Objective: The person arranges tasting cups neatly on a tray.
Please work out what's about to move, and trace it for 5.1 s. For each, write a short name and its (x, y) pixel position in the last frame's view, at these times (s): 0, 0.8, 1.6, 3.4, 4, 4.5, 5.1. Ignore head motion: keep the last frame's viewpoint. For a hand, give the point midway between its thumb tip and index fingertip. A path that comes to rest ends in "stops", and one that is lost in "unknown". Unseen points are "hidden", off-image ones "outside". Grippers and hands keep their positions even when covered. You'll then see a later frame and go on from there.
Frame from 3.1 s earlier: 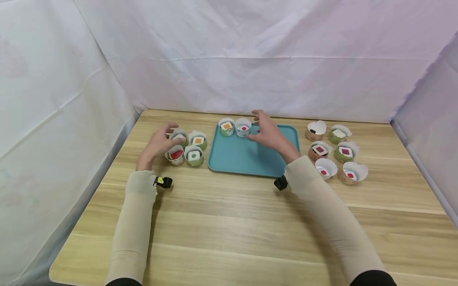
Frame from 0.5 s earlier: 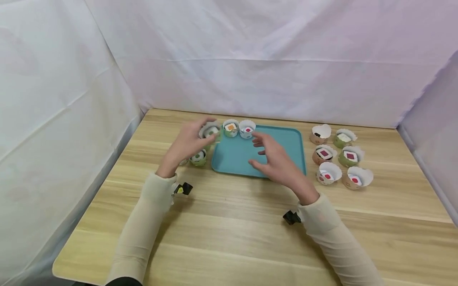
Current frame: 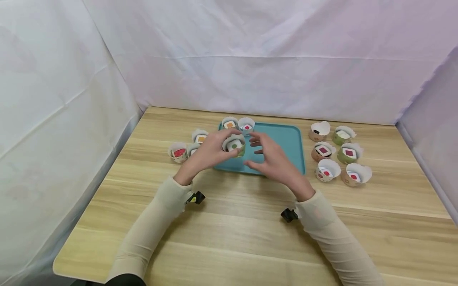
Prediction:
green paper cup with green-dot sushi: (234, 146) (245, 153) (255, 147) (264, 128) stops
left hand: (241, 142) (251, 145) (248, 137) (231, 129) (231, 129) (230, 129) (216, 122)
right hand: (246, 148) (246, 150) (253, 145) (263, 124) (262, 124) (264, 124) (271, 128)

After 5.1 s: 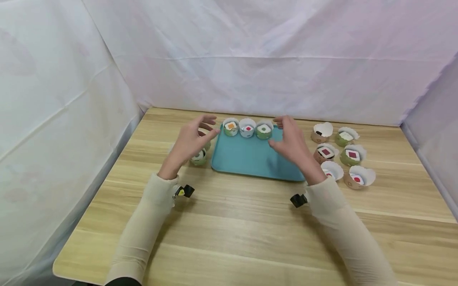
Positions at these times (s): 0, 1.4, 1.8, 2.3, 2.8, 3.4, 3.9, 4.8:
green paper cup with orange-centered sushi: (203, 140) (203, 142) (203, 139) (208, 132) (228, 139) (249, 156) (250, 158) (273, 144)
left hand: (217, 123) (203, 135) (202, 132) (208, 127) (230, 134) (253, 149) (256, 150) (254, 144)
right hand: (272, 129) (263, 147) (261, 148) (262, 147) (259, 149) (253, 153) (253, 155) (271, 142)

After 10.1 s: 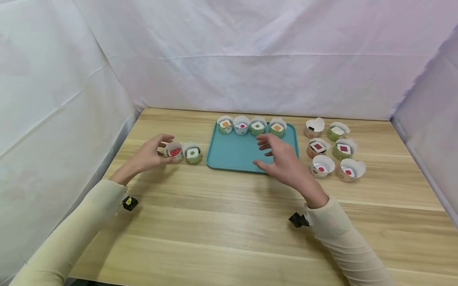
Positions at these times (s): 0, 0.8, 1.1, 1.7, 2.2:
white paper cup with red-topped sushi: (175, 153) (174, 152) (173, 151) (191, 134) hidden
left hand: (173, 148) (174, 150) (173, 149) (194, 133) unknown

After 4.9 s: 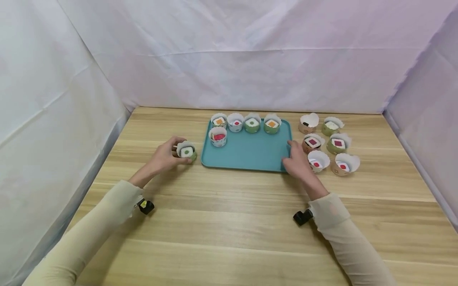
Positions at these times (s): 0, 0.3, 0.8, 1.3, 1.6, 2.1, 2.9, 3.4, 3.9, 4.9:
green paper cup with green-dot sushi: (187, 153) (187, 152) (186, 152) (194, 150) (206, 148) (231, 139) (238, 137) stops
left hand: (187, 151) (187, 150) (187, 150) (195, 147) (209, 145) (233, 137) (241, 134) (239, 132) (239, 132) (221, 121)

